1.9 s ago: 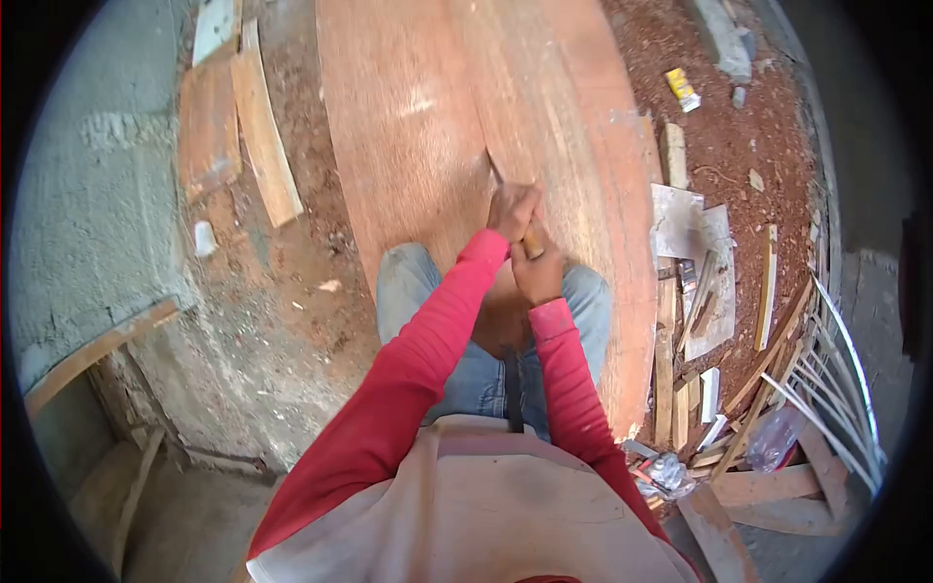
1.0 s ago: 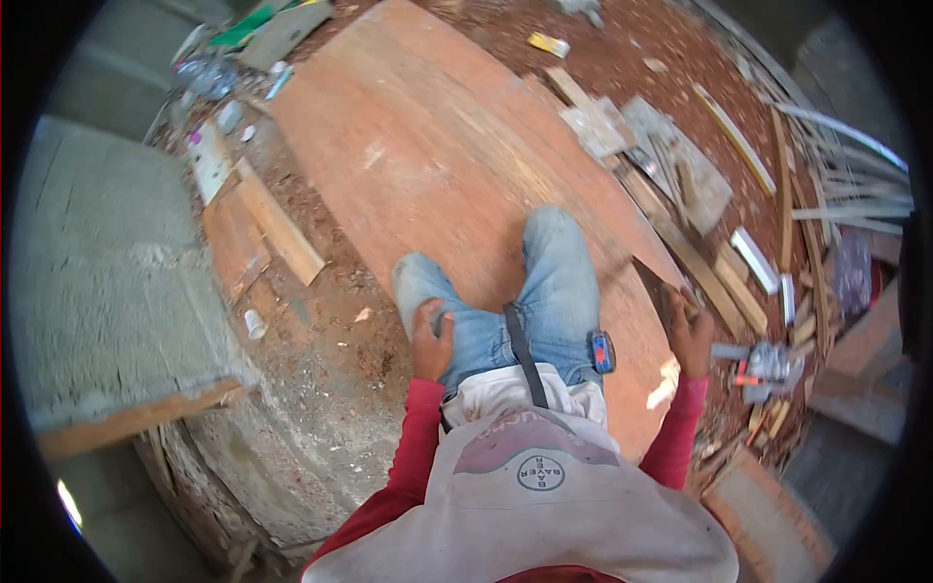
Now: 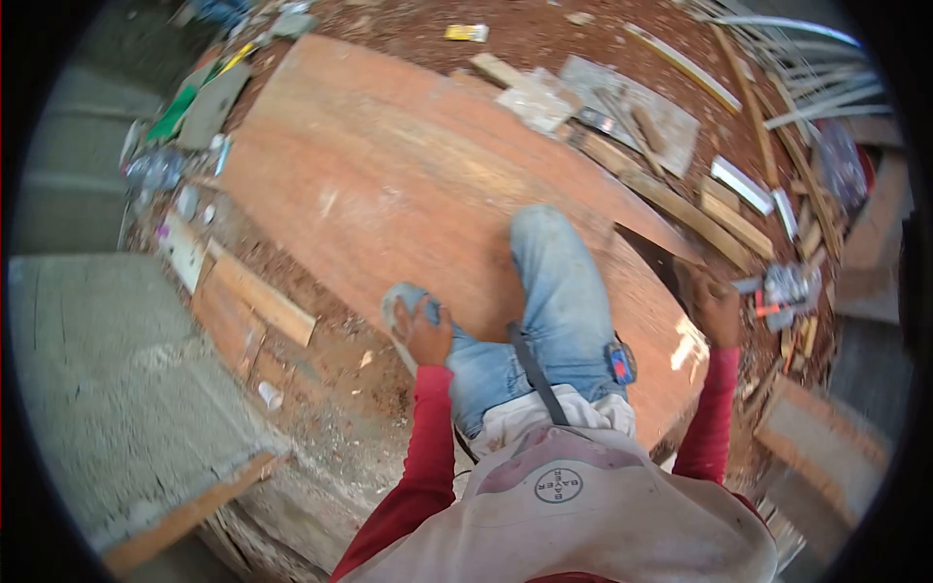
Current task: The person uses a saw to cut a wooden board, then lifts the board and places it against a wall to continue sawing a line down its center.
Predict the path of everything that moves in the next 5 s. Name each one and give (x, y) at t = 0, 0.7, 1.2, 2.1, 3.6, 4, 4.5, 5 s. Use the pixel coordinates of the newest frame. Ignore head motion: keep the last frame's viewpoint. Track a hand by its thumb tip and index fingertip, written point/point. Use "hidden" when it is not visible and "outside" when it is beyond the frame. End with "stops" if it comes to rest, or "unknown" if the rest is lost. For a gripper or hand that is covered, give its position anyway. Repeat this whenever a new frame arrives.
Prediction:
hand saw with wooden handle: (660, 265) (662, 254) (658, 253) (636, 241) (504, 276) (478, 350) (495, 439) (485, 451)
left hand: (442, 308)/(426, 297) (440, 315)/(425, 306) (368, 329)/(368, 325) (427, 299)/(374, 318) (355, 328)/(373, 306) (342, 459)/(347, 405) (377, 523)/(370, 479) (369, 521)/(360, 492)
right hand: (695, 273)/(693, 269) (691, 253)/(688, 251) (698, 253)/(697, 251) (673, 232)/(681, 236) (614, 275)/(623, 307) (599, 320)/(601, 351) (619, 338)/(608, 364) (615, 352)/(599, 378)

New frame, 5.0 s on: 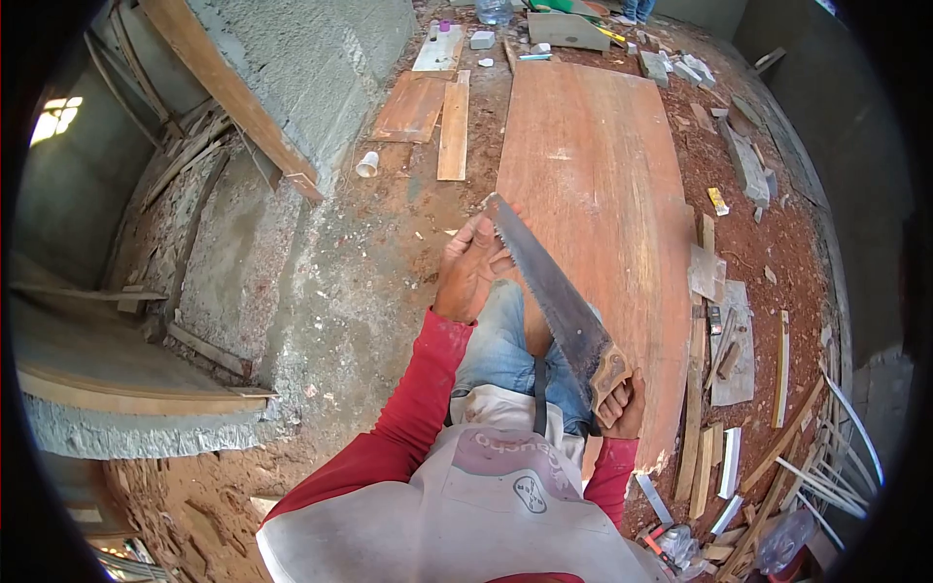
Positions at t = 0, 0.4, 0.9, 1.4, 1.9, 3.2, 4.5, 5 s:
hand saw with wooden handle: (560, 302) (544, 294) (529, 283) (538, 285) (536, 283) (532, 336) (524, 331) (522, 316)
left hand: (485, 221)/(501, 210) (495, 211)/(501, 189) (470, 186)/(513, 177) (489, 187)/(534, 183) (480, 185)/(528, 183) (463, 188)/(476, 191) (454, 175)/(473, 185) (445, 187)/(461, 189)
right hand: (642, 370)/(620, 373) (598, 359)/(576, 361) (602, 347)/(557, 391) (603, 350)/(559, 390) (600, 350)/(559, 390) (558, 365)/(536, 390) (543, 362)/(523, 400) (554, 367)/(533, 404)

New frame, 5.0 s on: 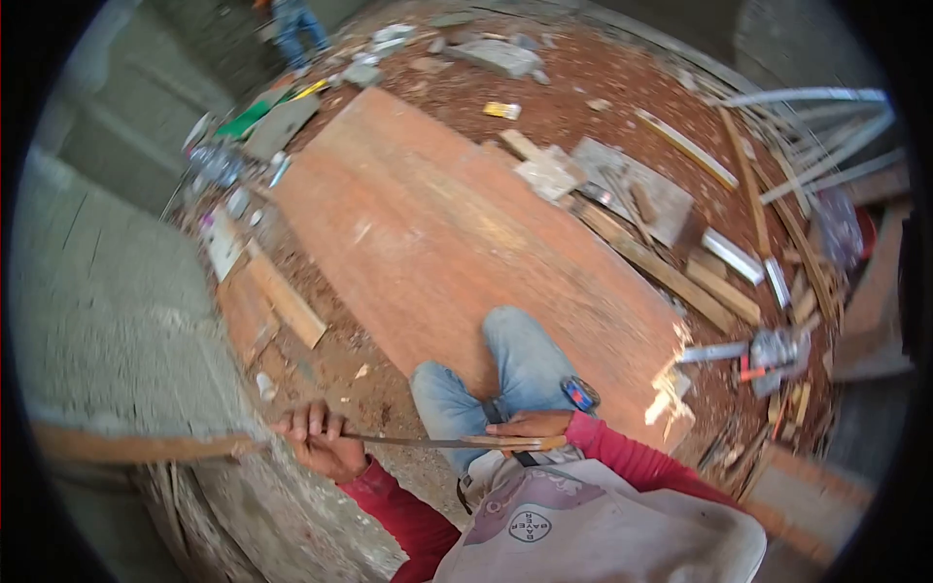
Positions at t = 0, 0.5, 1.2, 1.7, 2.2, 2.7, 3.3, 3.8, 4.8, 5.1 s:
hand saw with wooden handle: (420, 442) (407, 428) (399, 414) (416, 372) (422, 268) (421, 245) (408, 236) (409, 239) (406, 232) (402, 233)
left hand: (276, 432)/(281, 428) (282, 417)/(292, 408) (274, 407)/(274, 391) (320, 364)/(331, 340) (381, 290)/(394, 287) (422, 308)/(398, 305) stops
right hand: (491, 433)/(514, 461) (495, 421)/(512, 452) (502, 388)/(500, 407) (529, 342)/(521, 364) (459, 280)/(461, 270) (440, 258)/(443, 247) (423, 247)/(427, 236) (420, 246)/(425, 237) stops

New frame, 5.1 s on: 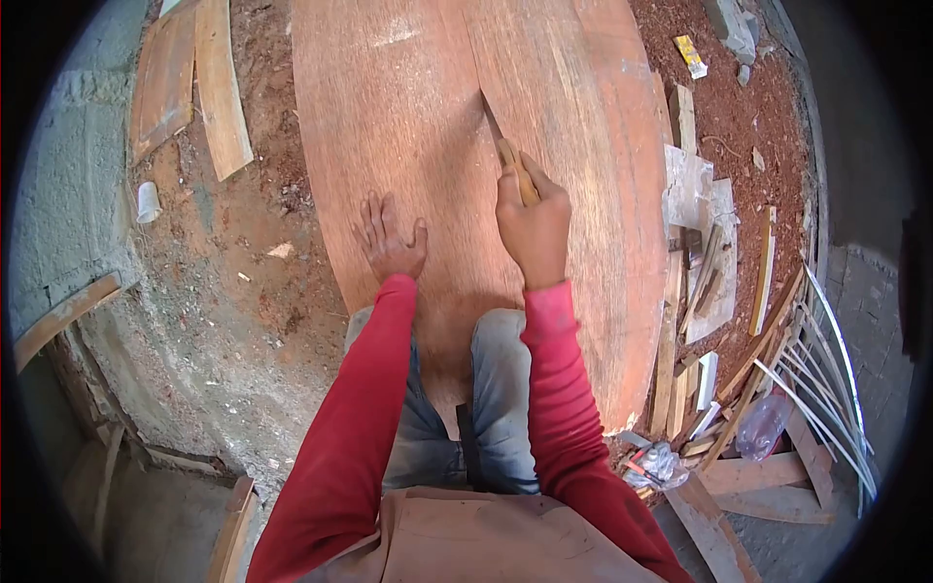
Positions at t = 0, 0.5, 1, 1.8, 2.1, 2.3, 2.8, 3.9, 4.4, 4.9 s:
hand saw with wooden handle: (500, 140) (504, 143) (501, 133) (505, 141) (508, 147) (512, 163) (517, 173) (520, 186) (598, 384) (464, 547)
left hand: (420, 221)/(387, 195) (460, 200)/(429, 162) (587, 208)/(564, 215) (592, 220)/(568, 221) (603, 228)/(577, 229) (603, 236)/(575, 238) (606, 238)/(577, 236) (630, 246)/(588, 262) (594, 384)/(588, 352) (253, 542)/(297, 541)
right hand: (518, 189)/(529, 169) (515, 194)/(532, 161) (509, 208)/(530, 186) (517, 227)/(544, 192) (519, 231)/(552, 193) (520, 240)/(550, 209) (527, 240)/(544, 209) (538, 250)/(567, 218) (616, 450)/(622, 424) (570, 516)/(553, 515)

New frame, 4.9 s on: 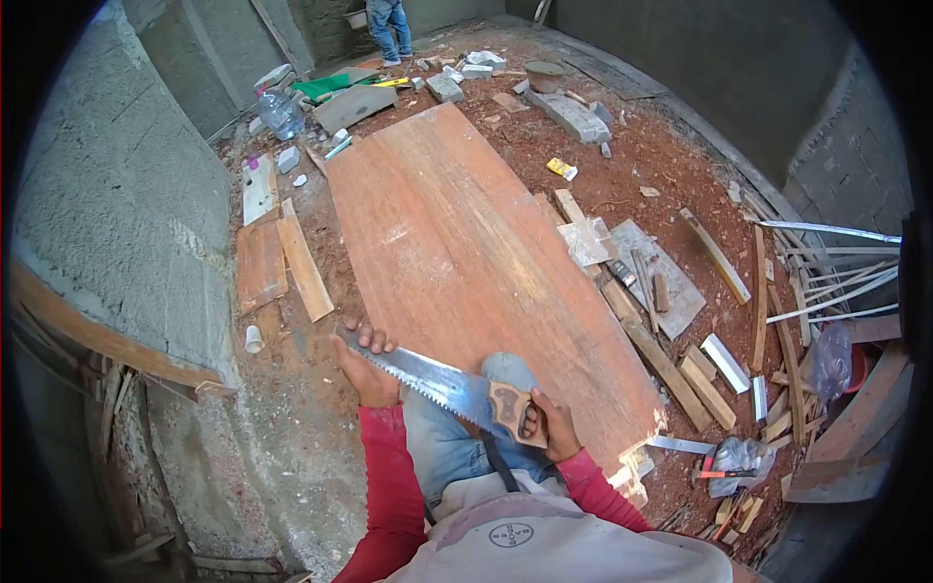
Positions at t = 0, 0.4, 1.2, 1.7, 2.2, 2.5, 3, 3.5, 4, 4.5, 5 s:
hand saw with wooden handle: (445, 386) (399, 360) hidden hidden hidden hidden hidden hidden (267, 29) (268, 67) (266, 73)
green tote bag: (321, 86) (321, 86) (321, 86) (321, 86) (321, 86) (321, 86) (321, 86) (321, 86) (321, 86) (321, 86) (344, 83)
left hand: (328, 331)/(351, 325) (287, 329)/(308, 317) (92, 386)/(107, 388) (109, 189)/(118, 192) (155, 207)/(161, 208) (170, 226)/(172, 222) (208, 101)/(210, 107) (238, 36)/(241, 42) (265, 30)/(264, 42) (273, 64)/(274, 71) (266, 70)/(268, 78)
right hand: (536, 388)/(529, 400) (487, 360)/(485, 365) unknown

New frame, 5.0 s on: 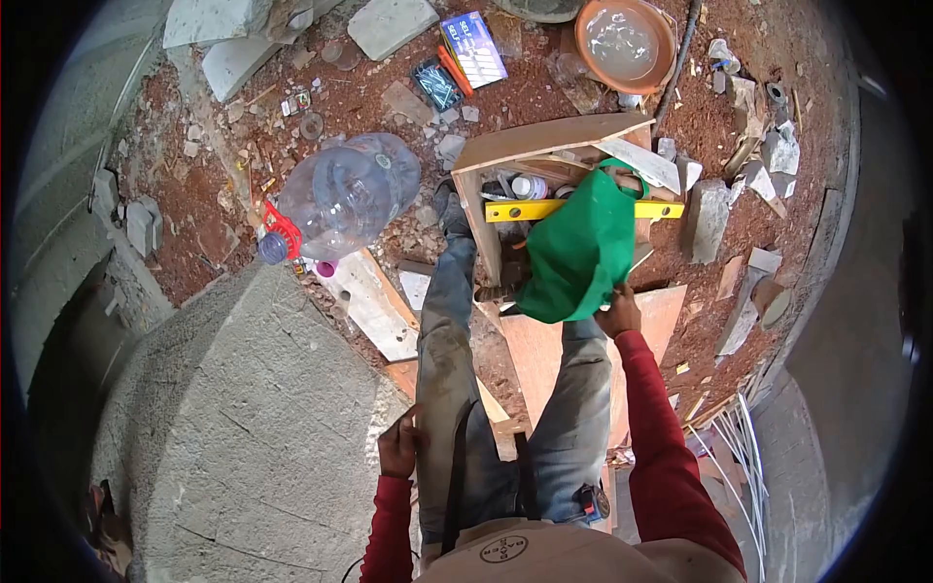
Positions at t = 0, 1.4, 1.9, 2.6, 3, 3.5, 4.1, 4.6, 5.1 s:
hand saw with wooden handle: (413, 420) (732, 575) (768, 493) (735, 513) (732, 508) (759, 492) (741, 501) (727, 514) (715, 515)
green tote bag: (583, 248) (592, 228) stops
right hand: (594, 303)/(603, 288) (699, 545)/(731, 498) (753, 499)/(739, 482) (715, 524)/(702, 512) (714, 517)/(701, 512) (746, 498)/(738, 496) (732, 510)/(726, 506) (720, 520)/(717, 513) (712, 514)/(710, 507)

